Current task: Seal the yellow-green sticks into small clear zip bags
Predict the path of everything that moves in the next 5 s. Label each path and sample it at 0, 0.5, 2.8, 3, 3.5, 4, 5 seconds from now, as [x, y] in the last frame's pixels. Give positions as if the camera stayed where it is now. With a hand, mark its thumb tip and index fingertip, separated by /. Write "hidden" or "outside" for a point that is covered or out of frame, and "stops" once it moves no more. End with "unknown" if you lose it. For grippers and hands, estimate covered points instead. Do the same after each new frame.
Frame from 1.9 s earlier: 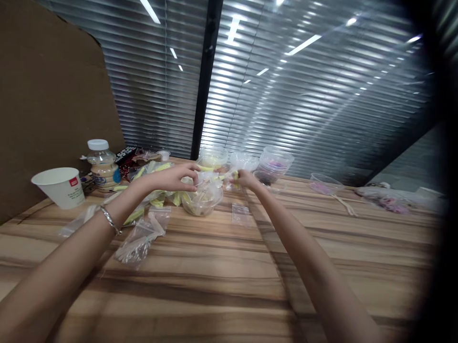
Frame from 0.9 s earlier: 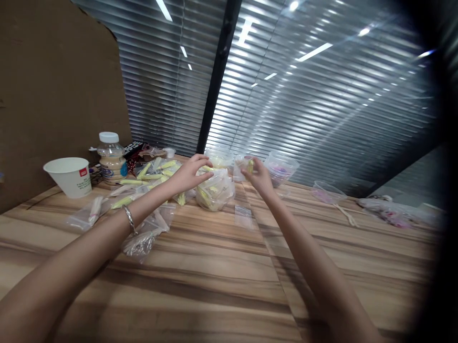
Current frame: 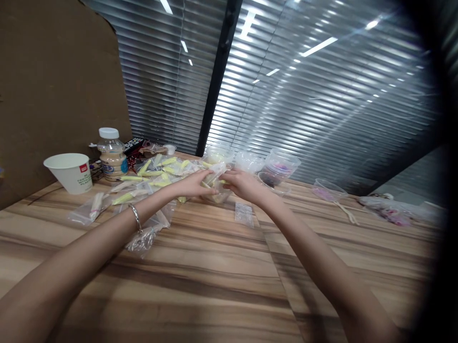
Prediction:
clear plastic bowl of bagged sticks: [218, 189] [218, 188] [247, 178] stops
clear round plastic bowl: hidden hidden [222, 207] [218, 200] [220, 196] stops
bunch of bagged yellow-green sticks: [162, 171] [162, 171] [162, 171] [162, 171] [162, 171] [162, 171] [180, 172]
left hand: [217, 193]/[217, 171] [215, 184]/[216, 172] [219, 175]/[223, 159] [207, 166]/[206, 149] [216, 180]/[217, 159] [213, 165]/[212, 162] [208, 158]/[200, 148]
right hand: [228, 184]/[223, 185] [223, 181]/[217, 176] [238, 228]/[225, 215] [233, 227]/[219, 211] [335, 265]/[322, 246] [269, 240]/[250, 228] unknown

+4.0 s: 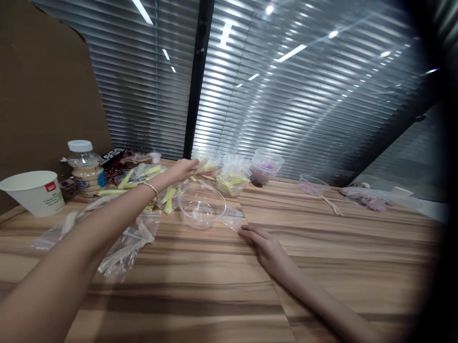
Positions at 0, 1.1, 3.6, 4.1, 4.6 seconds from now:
bunch of bagged yellow-green sticks: [143, 176] [164, 182] [154, 181] [157, 186] [173, 155]
left hand: [198, 171]/[196, 169] [191, 164]/[184, 155] unknown

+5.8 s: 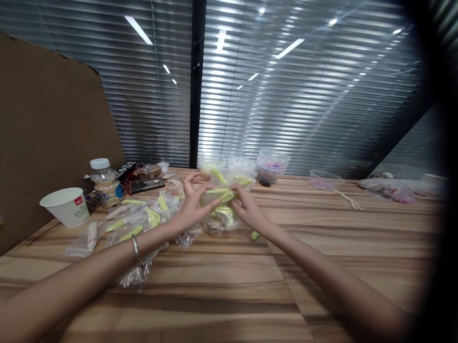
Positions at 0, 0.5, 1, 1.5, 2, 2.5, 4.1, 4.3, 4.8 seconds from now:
clear round plastic bowl: [222, 217] [222, 217] [222, 217] [223, 217] [212, 206] [207, 186] [174, 169] stops
bunch of bagged yellow-green sticks: [221, 197] [218, 205] [226, 209] [223, 209] [211, 199] [206, 179] [175, 164] stops
pile of bagged beige and yellow sticks: [145, 227] [145, 227] [145, 227] [145, 227] [145, 227] [157, 232] [190, 211] [195, 209] [197, 200]
left hand: [220, 201]/[216, 190] [226, 209]/[228, 196] [223, 208]/[226, 203] [228, 228]/[229, 192] [195, 189]/[199, 182] [183, 191]/[187, 192] [196, 225]/[199, 204] [204, 215]/[204, 198] [216, 199]/[208, 186]
right hand: [232, 200]/[226, 191] [235, 212]/[228, 207] [250, 207]/[240, 194] [229, 234]/[220, 205] [225, 224]/[213, 211] [207, 193]/[198, 181] [237, 224]/[224, 214] [243, 216]/[232, 209] [230, 298]/[213, 266]

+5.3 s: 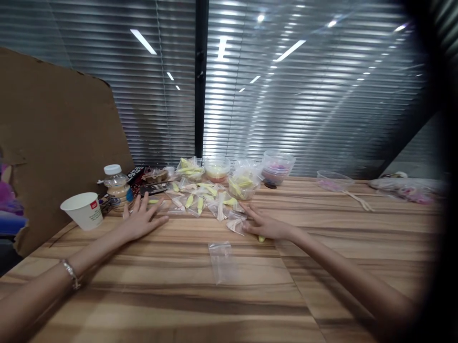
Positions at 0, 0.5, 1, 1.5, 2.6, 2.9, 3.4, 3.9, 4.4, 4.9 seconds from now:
small clear zip bag: [223, 262] [223, 262] [223, 262] [218, 235] [208, 204] [206, 206] [202, 205] [199, 205] stops
small bundle of yellow-green sticks: [262, 237] [262, 237] [262, 237] hidden [219, 210] [218, 211] [217, 224] [216, 225] [225, 213] [231, 201]
pile of bagged beige and yellow sticks: [200, 200] [202, 194] [202, 193] [192, 196] stops
left hand: [169, 215]/[165, 197] [205, 208]/[196, 197] [217, 218]/[208, 192] [223, 234]/[219, 225] [213, 207]/[205, 189] [215, 211]/[205, 187] [211, 224]/[220, 214] [209, 225]/[219, 218] [200, 204]/[194, 187] [190, 194]/[194, 187]
right hand: [244, 227]/[241, 204] [209, 212]/[215, 196] [228, 209]/[230, 193] [237, 224]/[228, 218] [218, 209]/[215, 199] [220, 211]/[214, 203] [215, 224]/[208, 220] [215, 225]/[212, 226] [221, 209]/[221, 193] [230, 200]/[230, 194]

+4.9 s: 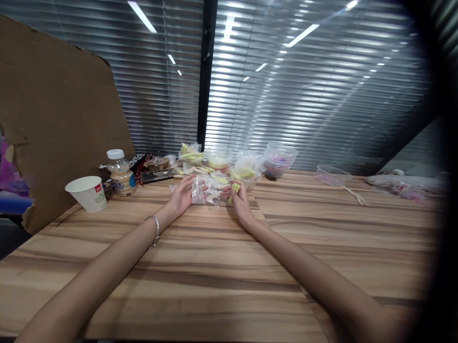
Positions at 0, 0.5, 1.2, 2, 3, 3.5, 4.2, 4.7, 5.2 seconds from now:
small clear zip bag: [200, 191] [195, 192] [200, 195] [198, 209] [197, 210] [196, 209] [204, 204] stops
small bundle of yellow-green sticks: [235, 188] [229, 192] [223, 186] [216, 192] [214, 198] [213, 200] [206, 202] [204, 205] [203, 205]
left hand: [193, 182]/[197, 175] [192, 180]/[203, 176] [197, 181]/[210, 183] [201, 193]/[214, 204] [200, 193]/[211, 208] [201, 193]/[212, 208] [203, 191]/[216, 202] stops
right hand: [233, 188]/[233, 183] [235, 185]/[226, 190] [230, 190]/[228, 184] [227, 191]/[225, 188] [224, 193]/[226, 193] [222, 195]/[228, 197] [218, 200]/[213, 188] [215, 206]/[213, 190] [216, 204]/[213, 191]

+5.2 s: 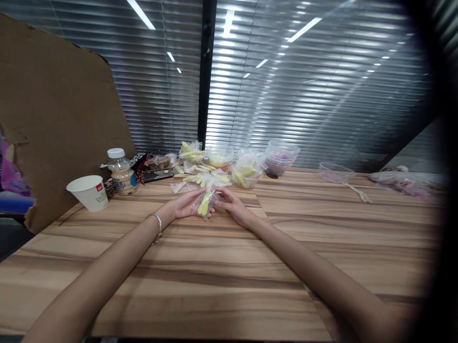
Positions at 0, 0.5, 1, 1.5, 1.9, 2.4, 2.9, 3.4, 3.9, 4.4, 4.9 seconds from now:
small clear zip bag: [205, 203] [205, 204] [204, 206] [203, 208] [207, 199] [213, 192] [210, 191] [212, 194] [213, 209] [215, 204] [214, 212]
small bundle of yellow-green sticks: [205, 204] [204, 205] [203, 208] [202, 210] [207, 201] [213, 194] [209, 193] [213, 196] [215, 212] [215, 207] [215, 214]
left hand: [205, 189]/[217, 197] [207, 191]/[218, 196] [207, 193]/[214, 194] [206, 194]/[213, 194] [205, 188]/[212, 191] [207, 197]/[206, 194] [205, 192]/[204, 187] [209, 200]/[207, 189] [210, 197]/[209, 196] [209, 195]/[208, 191] [211, 200]/[208, 194]
right hand: [218, 203]/[214, 190] [217, 204]/[212, 190] [216, 205]/[209, 193] [215, 206]/[208, 201] [218, 196]/[215, 193] [221, 189]/[218, 185] [219, 191]/[219, 186] [220, 192]/[218, 185] [216, 200]/[212, 200] [218, 197]/[217, 189] [216, 202]/[214, 192]

